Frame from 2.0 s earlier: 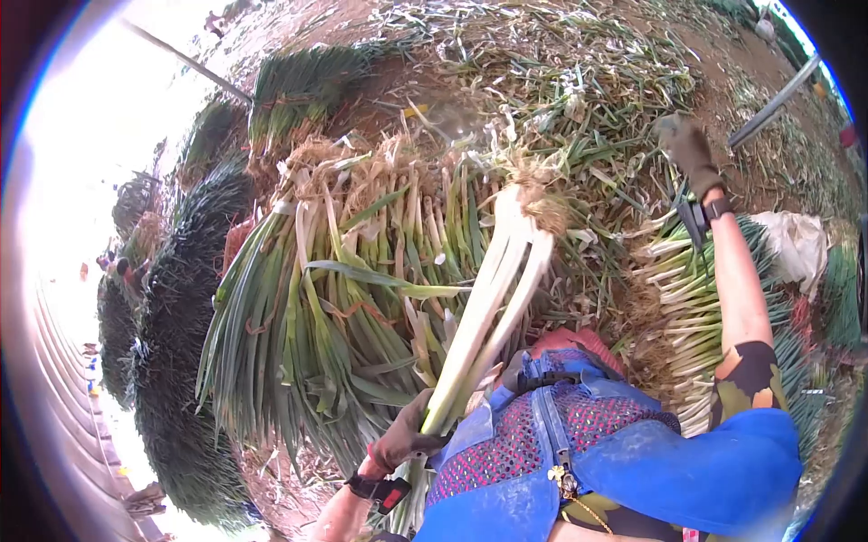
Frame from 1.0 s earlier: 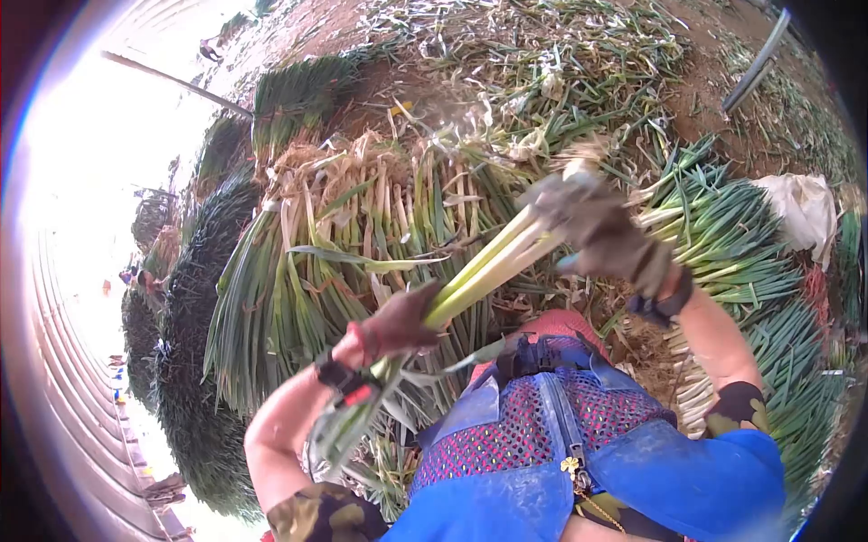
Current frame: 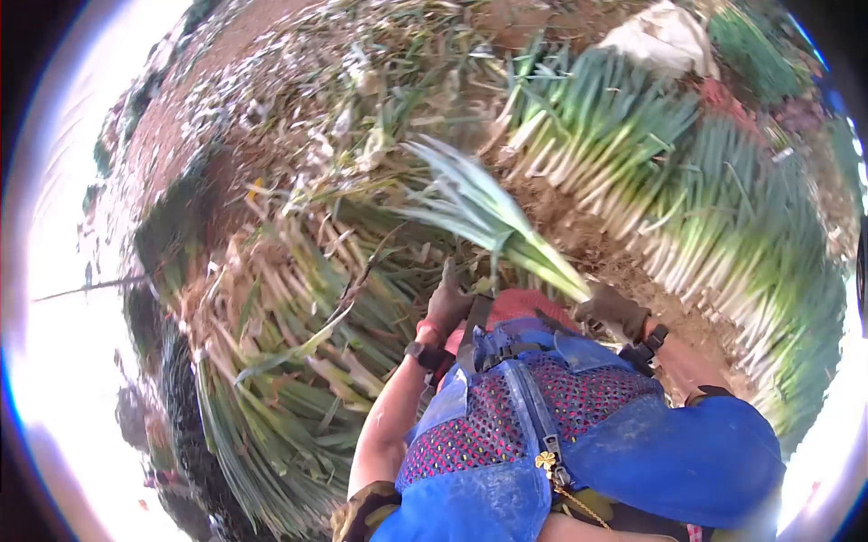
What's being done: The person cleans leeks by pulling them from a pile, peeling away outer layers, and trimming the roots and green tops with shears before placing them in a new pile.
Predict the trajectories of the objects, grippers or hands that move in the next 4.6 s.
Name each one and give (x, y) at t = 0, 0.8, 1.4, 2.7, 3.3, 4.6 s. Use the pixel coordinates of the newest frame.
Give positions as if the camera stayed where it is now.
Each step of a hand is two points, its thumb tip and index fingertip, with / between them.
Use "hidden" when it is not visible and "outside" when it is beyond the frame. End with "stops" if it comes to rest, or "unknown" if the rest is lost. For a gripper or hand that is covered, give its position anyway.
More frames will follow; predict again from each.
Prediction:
bunch of peeled leeks: (515, 237) (546, 186) (677, 180) hidden hidden hidden
bunch of four leeks: hidden hidden hidden (243, 409) (247, 395) (301, 342)
left hand: (477, 290)/(462, 268) (310, 146)/(298, 128) (393, 415)/(385, 410) (248, 410)/(242, 411) (255, 404)/(246, 402) (258, 375)/(249, 373)
right hand: (575, 317)/(574, 303) (613, 285)/(617, 260) (664, 208)/(672, 198) (432, 302)/(432, 287) (411, 304)/(416, 294) (289, 334)/(297, 341)

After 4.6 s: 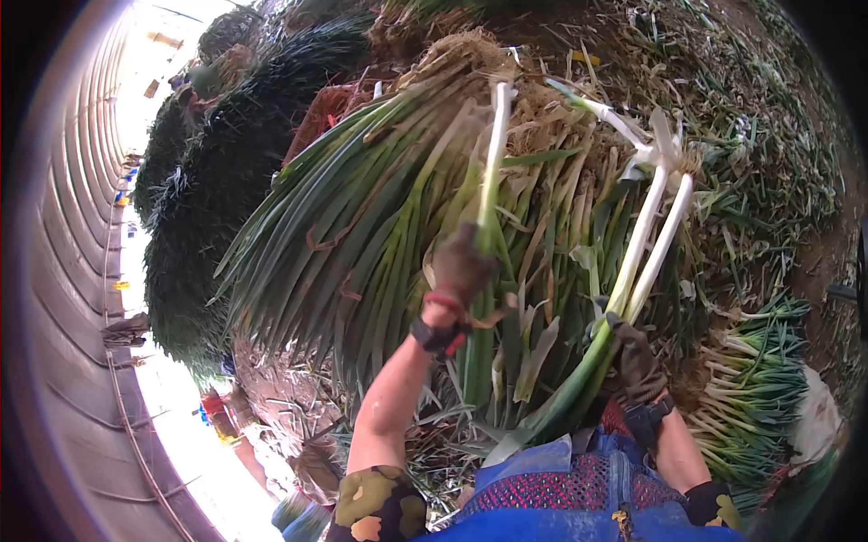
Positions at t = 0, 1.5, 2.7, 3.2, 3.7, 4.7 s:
bunch of four leeks: (605, 339) (589, 339) (570, 541) (603, 534) (611, 508) (547, 424)
left hand: (494, 256)/(481, 233) (600, 363)/(596, 331) outside outside/(607, 533) outside/(597, 530) (506, 464)/(514, 466)
right hand: (613, 321)/(592, 318) (604, 339)/(588, 339) (728, 172)/(730, 162) (696, 185)/(695, 182) (687, 347)/(683, 295) (715, 349)/(707, 320)

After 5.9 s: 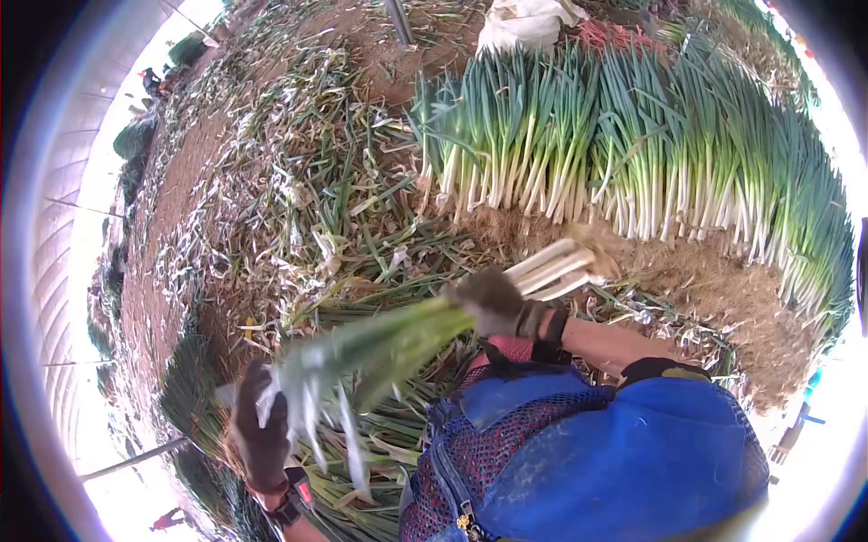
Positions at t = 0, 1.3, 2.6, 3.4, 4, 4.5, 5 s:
pair of leeks: hidden (337, 500) (333, 496) (346, 473) (324, 492) (374, 483) (371, 528)
left hand: (286, 398)/(265, 362) (343, 505)/(345, 508) (333, 488)/(329, 491) (351, 475)/(351, 477) (340, 493)/(325, 486) (378, 495)/(373, 482) (386, 521)/(386, 511)
right hand: (456, 306)/(452, 299) (428, 337)/(424, 328) (384, 367)/(386, 354) (403, 352)/(396, 347) (271, 400)/(239, 374) (259, 401)/(263, 406) (211, 314)/(202, 313)

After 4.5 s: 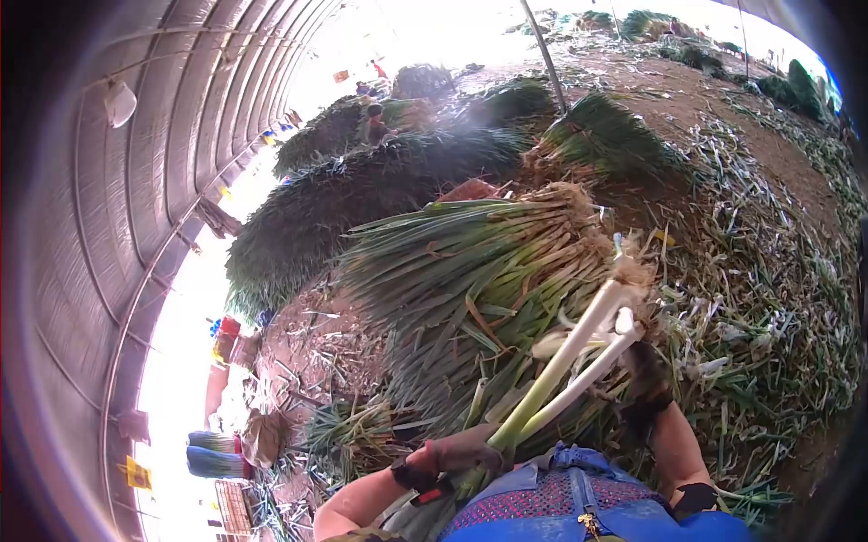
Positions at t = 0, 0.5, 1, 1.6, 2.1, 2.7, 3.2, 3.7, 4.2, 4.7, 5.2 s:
pair of leeks: (509, 434) (467, 424) (517, 417) (573, 365) (634, 480) outside hidden hidden hidden hidden hidden
metal shears: hidden hidden hidden hidden hidden hidden hidden hidden (599, 392) (588, 387) (573, 389)
left hand: (502, 463)/(514, 453) (471, 455)/(479, 450) (516, 433)/(525, 426) (587, 394)/(604, 386) (583, 368)/(607, 365) (553, 475)/(572, 463) (538, 492)/(551, 483) (500, 474)/(508, 470) (482, 449)/(486, 442) (478, 472)/(477, 467) (552, 417)/(555, 412)
right hand: (632, 319)/(624, 315) (722, 277)/(724, 262) (631, 324)/(635, 304) (618, 368)/(626, 342) (638, 499)/(644, 491) outside outside outside (609, 504)/(614, 503) (598, 397)/(604, 392) (578, 413)/(584, 408)

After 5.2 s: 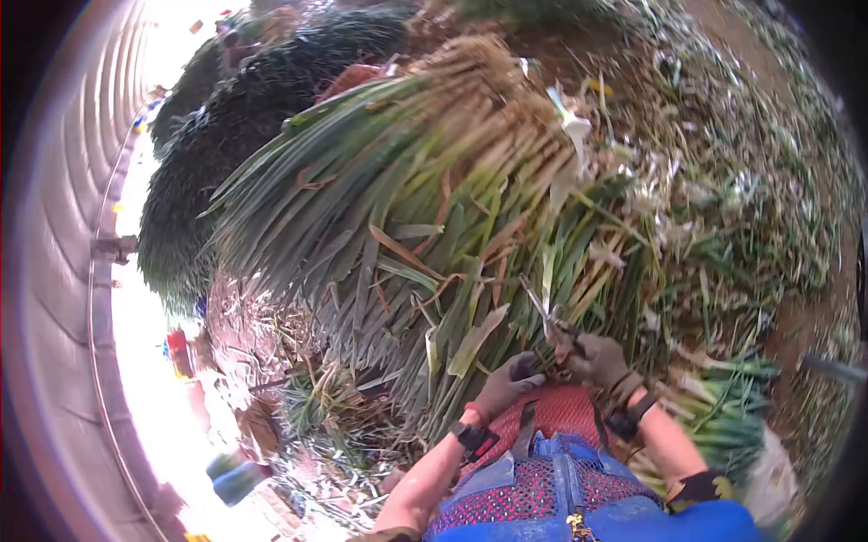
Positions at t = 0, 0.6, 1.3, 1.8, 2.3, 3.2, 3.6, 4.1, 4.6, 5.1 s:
large bundle of unpeeled leeks: (366, 135) (366, 135) (340, 145) (350, 148) (381, 166) (451, 265) (472, 294) (500, 265) stops
metal shears: (553, 329) (583, 269) hidden hidden hidden hidden hidden hidden hidden hidden
left hand: (535, 375)/(536, 361) (412, 214)/(391, 191) (385, 178)/(364, 167) (380, 180)/(364, 166) (338, 148)/(332, 160) (410, 266)/(391, 265) (438, 286)/(419, 283) (392, 224)/(379, 211) (376, 150)/(351, 121) (365, 152)/(352, 139)
right hand: (565, 358)/(572, 347) (579, 277)/(586, 272) (362, 76)/(374, 70) (366, 99)/(380, 98) (384, 121)/(403, 122) (419, 200)/(442, 195) (448, 219)/(469, 218) (549, 258)/(551, 239) (607, 443)/(615, 438) (591, 394)/(596, 392)

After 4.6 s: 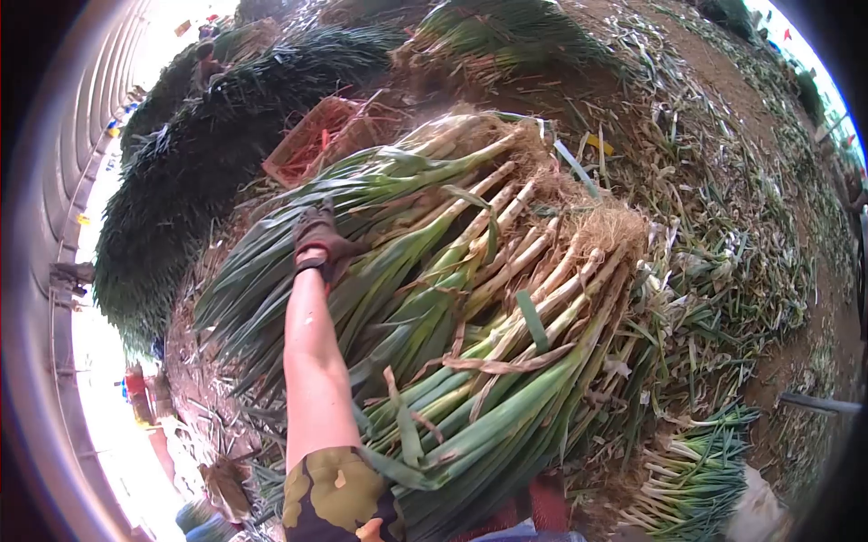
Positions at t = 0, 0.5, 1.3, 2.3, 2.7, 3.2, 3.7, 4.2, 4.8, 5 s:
handful of unpeeled leeks: (359, 190) (346, 199) (423, 295) (454, 338) (454, 338) (454, 338) (454, 338) (468, 347) (465, 341) (456, 361)
metal shears: hidden hidden hidden (599, 393) (609, 387) (720, 444) (596, 471) (568, 424) (539, 456) (549, 454)
left hand: (360, 246)/(326, 197) (345, 247)/(327, 221) (406, 348)/(398, 316) (541, 404)/(551, 369) (539, 403)/(549, 369) (605, 464)/(611, 435) (613, 486)/(611, 486) (503, 385)/(485, 355) (493, 392)/(475, 365) (485, 416)/(465, 385)
right hand: (611, 537)/(617, 530) (604, 511)/(607, 506) (610, 500)/(611, 494) (618, 400)/(623, 386) (619, 411)/(625, 405) (698, 487)/(699, 471) (589, 535)/(621, 498) (566, 482)/(590, 429) (553, 505)/(571, 460) (553, 509)/(574, 466)

